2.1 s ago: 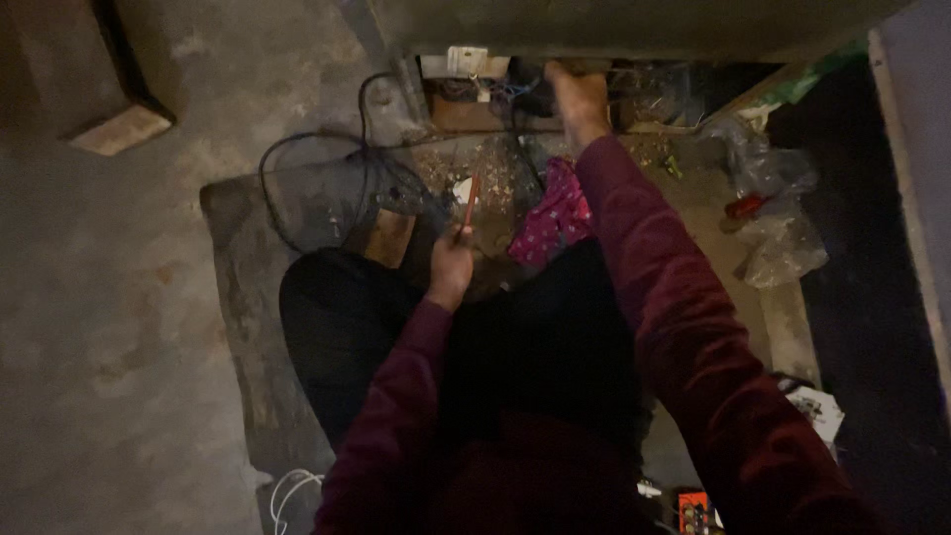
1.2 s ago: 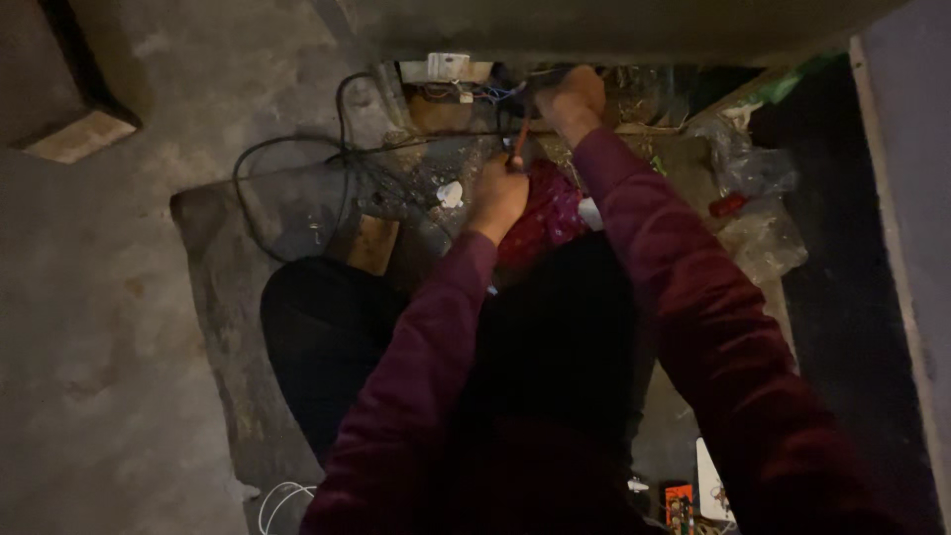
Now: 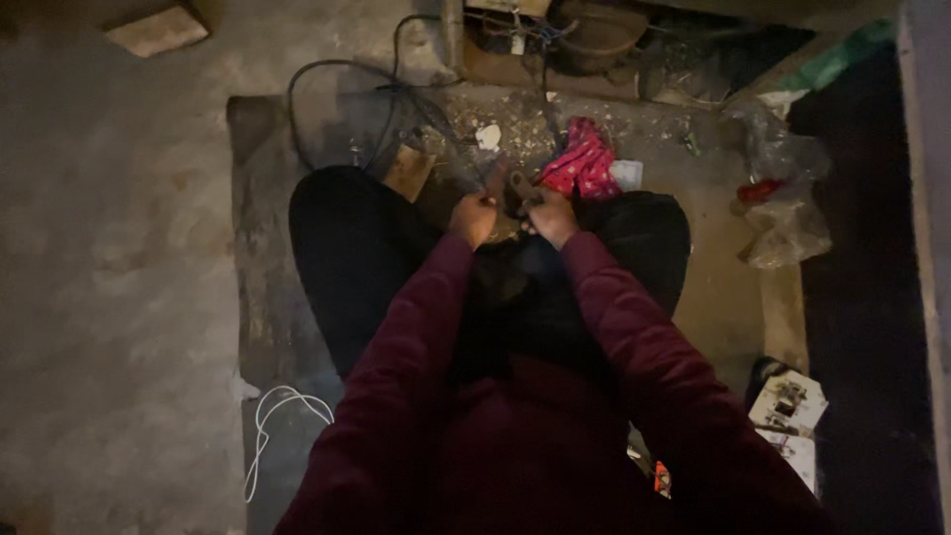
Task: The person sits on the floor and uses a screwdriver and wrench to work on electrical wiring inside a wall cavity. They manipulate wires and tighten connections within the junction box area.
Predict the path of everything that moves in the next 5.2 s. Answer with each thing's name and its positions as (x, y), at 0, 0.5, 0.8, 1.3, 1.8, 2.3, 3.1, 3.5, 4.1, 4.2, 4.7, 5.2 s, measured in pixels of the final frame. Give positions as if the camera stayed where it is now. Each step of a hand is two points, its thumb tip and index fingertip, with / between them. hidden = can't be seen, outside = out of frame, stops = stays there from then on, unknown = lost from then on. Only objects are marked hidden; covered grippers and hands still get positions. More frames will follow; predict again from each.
red-sleeved screwdriver shaft: (493, 181) (483, 185) (492, 176) (503, 175) (490, 176) (499, 192) (631, 159) (608, 168) (537, 149) (521, 145) (488, 142) (446, 150)
red screwdriver handle: (759, 190) (759, 190) (759, 190) (759, 190) (759, 190) (759, 190) (759, 190) (700, 177) (594, 152) (595, 166) (553, 193) (539, 194)
dark metal scissors: (520, 193) (507, 191) (511, 181) (540, 178) (499, 196) (520, 197) hidden hidden hidden hidden hidden hidden
left hand: (490, 202)/(487, 201) (485, 195)/(484, 189) (484, 199)/(488, 193) (486, 195)/(495, 189) (483, 196)/(485, 190) (480, 218)/(486, 205) (629, 160)/(635, 158) (593, 172)/(603, 166) (510, 184)/(515, 172) (496, 175)/(505, 175) (498, 181)/(499, 168) (474, 170)/(464, 159)
right hand: (527, 202)/(522, 198) (515, 195)/(523, 193) (522, 194)/(525, 181) (546, 177)/(544, 167) (507, 208)/(507, 192) (506, 222)/(512, 206) (745, 187)/(759, 176) (760, 183)/(776, 182) (627, 134)/(624, 132) (616, 147)/(602, 148) (572, 178)/(545, 186) (565, 186)/(554, 190)

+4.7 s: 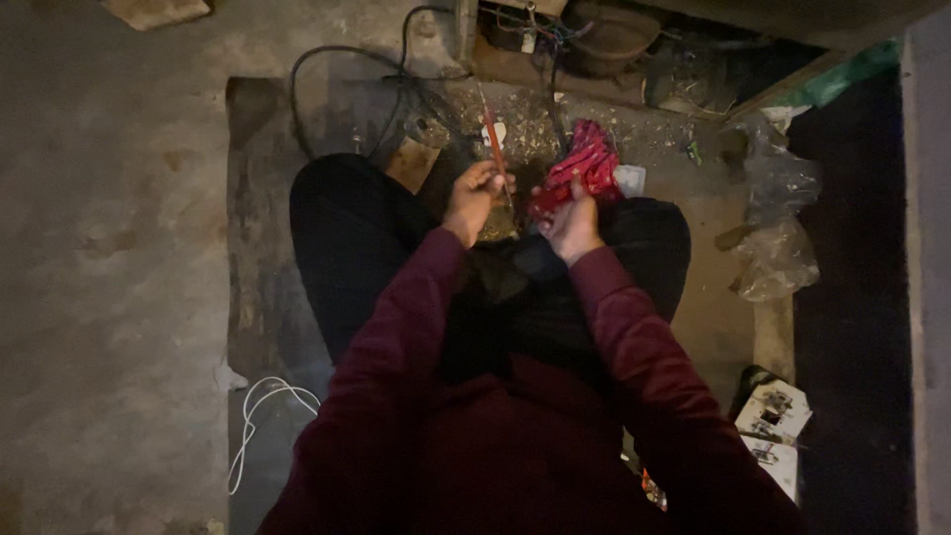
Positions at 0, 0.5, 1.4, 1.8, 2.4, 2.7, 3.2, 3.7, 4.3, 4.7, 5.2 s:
red-sleeved screwdriver shaft: (493, 140) (450, 146) (467, 140) (487, 144) (468, 149) (466, 152) (458, 162) (474, 156) (641, 109) (756, 97) (704, 84)
red screwdriver handle: (556, 195) (542, 195) (526, 207) (525, 201) (520, 218) (520, 210) (513, 227) (515, 207) (635, 177) (747, 147) (785, 100)
left hand: (501, 180)/(503, 167) (478, 168)/(468, 155) (496, 173)/(486, 151) (502, 164)/(496, 145) (478, 155)/(482, 156) (450, 145)/(464, 137) (433, 137)/(451, 145) (457, 132)/(472, 144) (580, 109)/(587, 107) (663, 112)/(661, 96) (662, 124)/(667, 68)
right hand: (577, 182)/(548, 188) (569, 190)/(557, 192) (508, 208)/(524, 187) (508, 201)/(524, 184) (500, 217)/(512, 226) (501, 210)/(514, 194) (494, 222)/(503, 236) (502, 200)/(512, 199) (650, 171)/(627, 181) (759, 138)/(754, 131) (800, 71)/(787, 82)

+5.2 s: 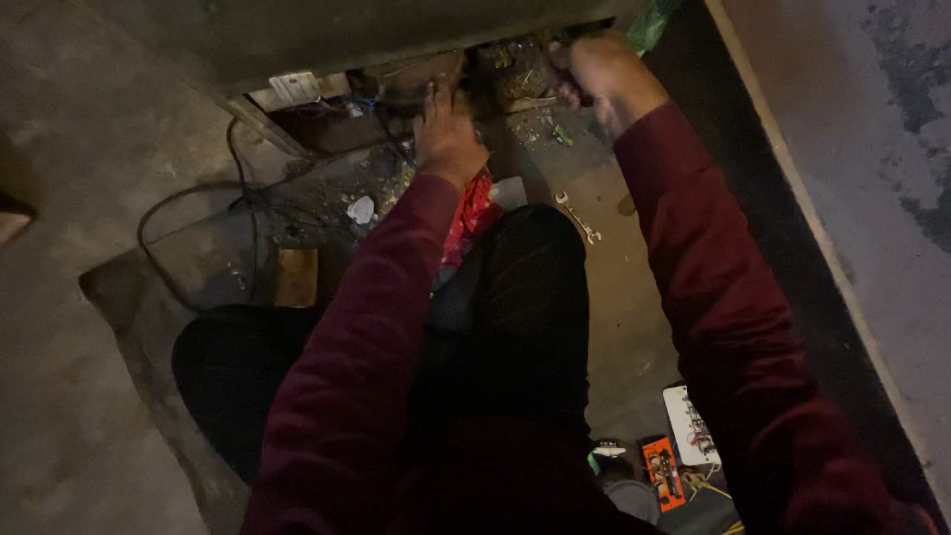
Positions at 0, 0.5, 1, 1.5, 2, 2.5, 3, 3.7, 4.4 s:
red-sleeved screwdriver shaft: (483, 98) (421, 113) (353, 128) (323, 126) (364, 230) (367, 203) (375, 207) (377, 193) (370, 202)
red screwdriver handle: (572, 71) (487, 190) (405, 170) (366, 154) (403, 254) (403, 240) (408, 236) (406, 225) (405, 234)
left hand: (478, 138)/(455, 85) (443, 195)/(420, 161) (356, 217)/(311, 164) (365, 194)/(340, 161) (403, 294)/(369, 258) (397, 295)/(377, 270) (395, 294)/(358, 265) (374, 282)/(346, 250) (356, 259)/(330, 225)
right hand: (562, 49)/(556, 63) (482, 181)/(477, 181) (397, 184)/(404, 172) (359, 162)/(362, 132) (395, 260)/(399, 241) (399, 257)/(409, 227) (408, 241)/(417, 224) (413, 235)/(412, 221) (407, 244)/(409, 225)

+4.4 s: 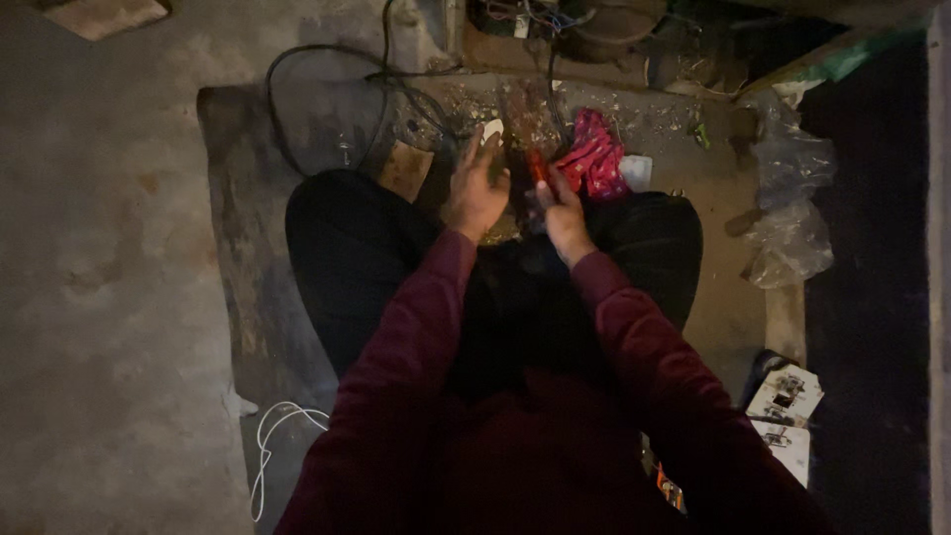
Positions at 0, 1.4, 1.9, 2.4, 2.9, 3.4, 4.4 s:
red-sleeved screwdriver shaft: (523, 126) (549, 62) (552, 59) (552, 66) (550, 69) (551, 71) (560, 59)
red screwdriver handle: (541, 172) (557, 94) (558, 92) (557, 94) (557, 104) (558, 108) (565, 86)
left hand: (502, 175)/(495, 131) (497, 190)/(494, 140) (494, 191)/(492, 140) (493, 188)/(493, 143) (498, 185)/(496, 143) (496, 186)/(494, 142) (493, 202)/(493, 157)
right hand: (541, 183)/(545, 166) (551, 94)/(567, 130) (556, 100)/(568, 110) (555, 102)/(563, 125) (555, 110)/(555, 127) (556, 126)/(557, 139) (551, 93)/(555, 106)

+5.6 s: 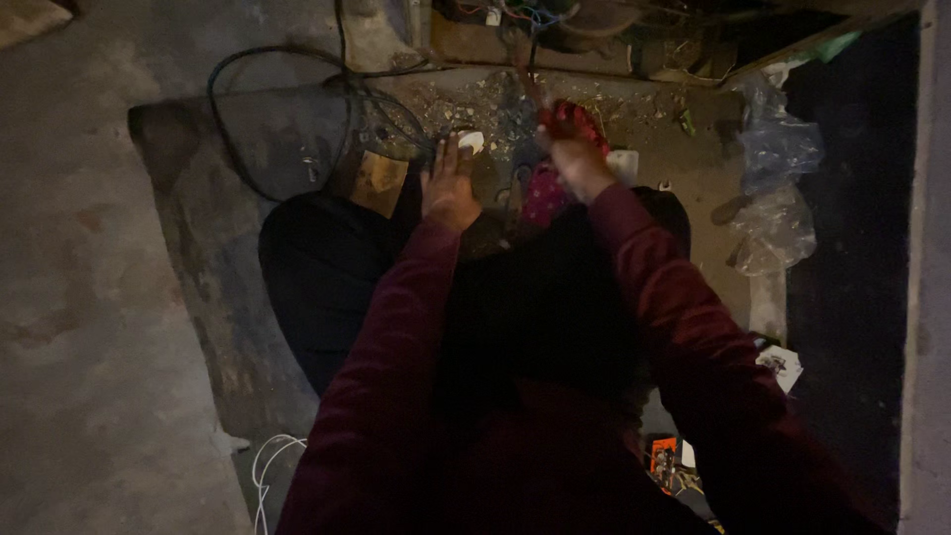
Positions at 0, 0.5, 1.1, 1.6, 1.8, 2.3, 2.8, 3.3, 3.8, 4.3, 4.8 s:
red-sleeved screwdriver shaft: (530, 86) (523, 83) (504, 126) (494, 133) (483, 132) (486, 192) (487, 202) (481, 211) (484, 196) (497, 188) (513, 188)
red screwdriver handle: (553, 125) (543, 124) (526, 174) (517, 171) (514, 178) (535, 235) (542, 247) (545, 251) (555, 234) (577, 222) (605, 194)
white three-pin plug: (470, 143) (470, 143) (474, 178) (452, 149) (439, 142) (429, 144) (431, 132) (429, 143) (433, 143) (446, 145) (461, 159)
left hand: (466, 198)/(466, 145) (468, 195)/(469, 143) (473, 192)/(467, 158) (475, 160)/(448, 136) (440, 153)/(444, 153) (409, 146)/(430, 136) (420, 141)/(430, 133) (414, 150)/(426, 142) (423, 149)/(428, 136) (428, 147)/(437, 139) (461, 172)/(453, 145)
right hand: (542, 129)/(546, 134) (533, 125)/(529, 131) (518, 178)/(517, 164) (511, 178)/(512, 159) (506, 185)/(508, 167) (529, 241)/(534, 214) (532, 253)/(540, 223) (539, 260)/(551, 233) (547, 236)/(562, 216) (561, 229)/(593, 202) (606, 199)/(652, 171)

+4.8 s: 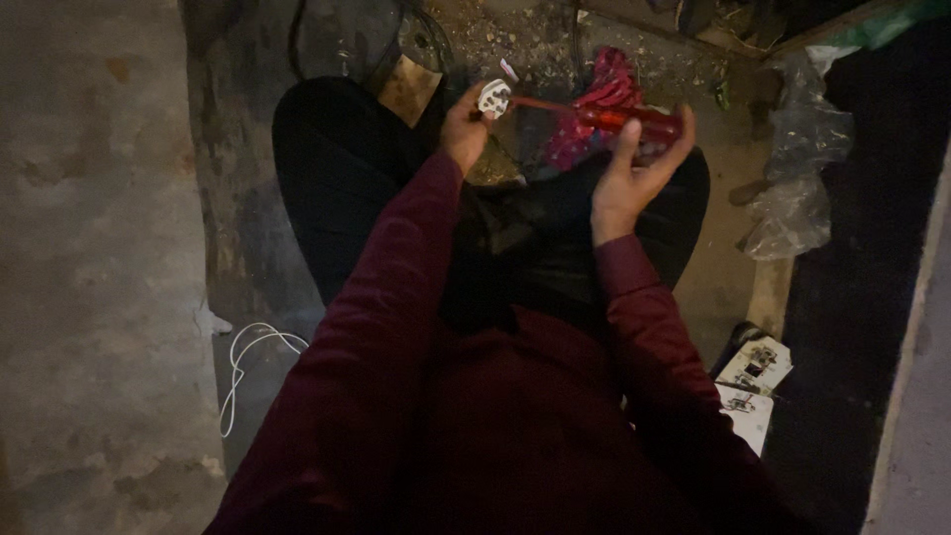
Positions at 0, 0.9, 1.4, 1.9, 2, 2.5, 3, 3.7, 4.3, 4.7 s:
red-sleeved screwdriver shaft: (542, 104) (543, 110) (548, 113) (545, 116) (550, 118) (561, 113) (555, 109) (560, 105) (555, 107) (559, 114)
red screwdriver handle: (632, 122) (636, 126) (635, 126) (641, 129) (645, 129) (655, 129) stops
right hand: (632, 125)/(682, 105) (636, 132)/(688, 111) (632, 128)/(678, 108) (643, 132)/(683, 114) (648, 128)/(686, 113) (665, 129)/(699, 115) (667, 126)/(696, 114) (670, 125)/(697, 113) (656, 131)/(696, 111) (654, 131)/(700, 110)

